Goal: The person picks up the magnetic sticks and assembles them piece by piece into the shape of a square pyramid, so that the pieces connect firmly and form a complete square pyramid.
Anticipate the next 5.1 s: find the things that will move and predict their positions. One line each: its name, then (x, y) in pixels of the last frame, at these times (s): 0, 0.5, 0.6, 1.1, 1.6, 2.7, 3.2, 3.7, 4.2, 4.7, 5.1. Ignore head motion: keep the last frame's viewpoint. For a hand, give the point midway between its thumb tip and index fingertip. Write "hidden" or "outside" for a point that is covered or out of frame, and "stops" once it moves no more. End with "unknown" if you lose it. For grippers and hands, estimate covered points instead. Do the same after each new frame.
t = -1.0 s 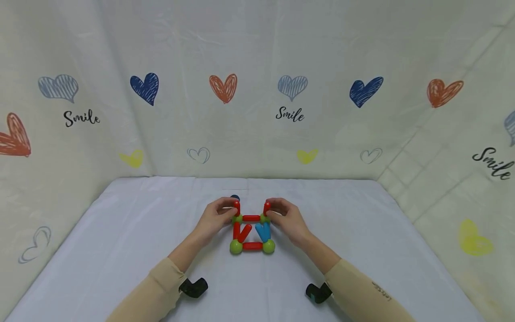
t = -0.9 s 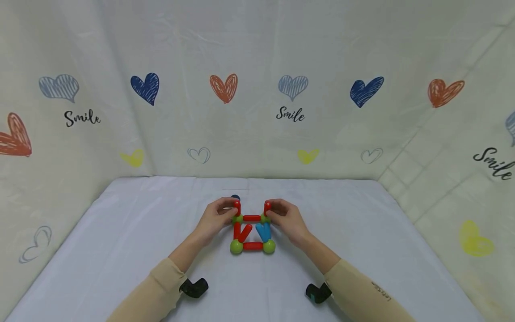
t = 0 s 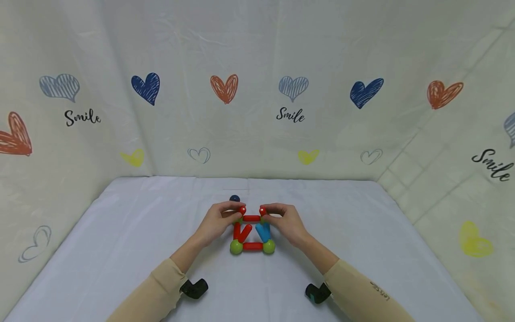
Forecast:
dark blue magnetic ball: (234, 199) (234, 199) (234, 199) (234, 199) (234, 199) (234, 199) (234, 200) (235, 201) (237, 202) (240, 205) (246, 209)
left hand: (249, 211) (253, 216) (253, 217) (254, 218) (253, 219) (243, 200) (244, 200) (244, 199) (245, 201) (248, 203) (254, 208)
right hand: (269, 212) (266, 216) (266, 217) (266, 219) (266, 219) (276, 222) stops

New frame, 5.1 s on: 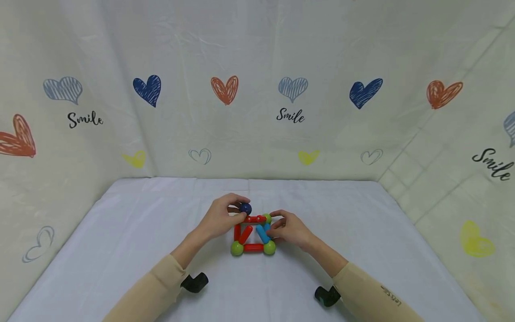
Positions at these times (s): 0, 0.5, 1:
dark blue magnetic ball: (245, 209) (253, 216) (253, 219)
left hand: (254, 209) (263, 218) (263, 221)

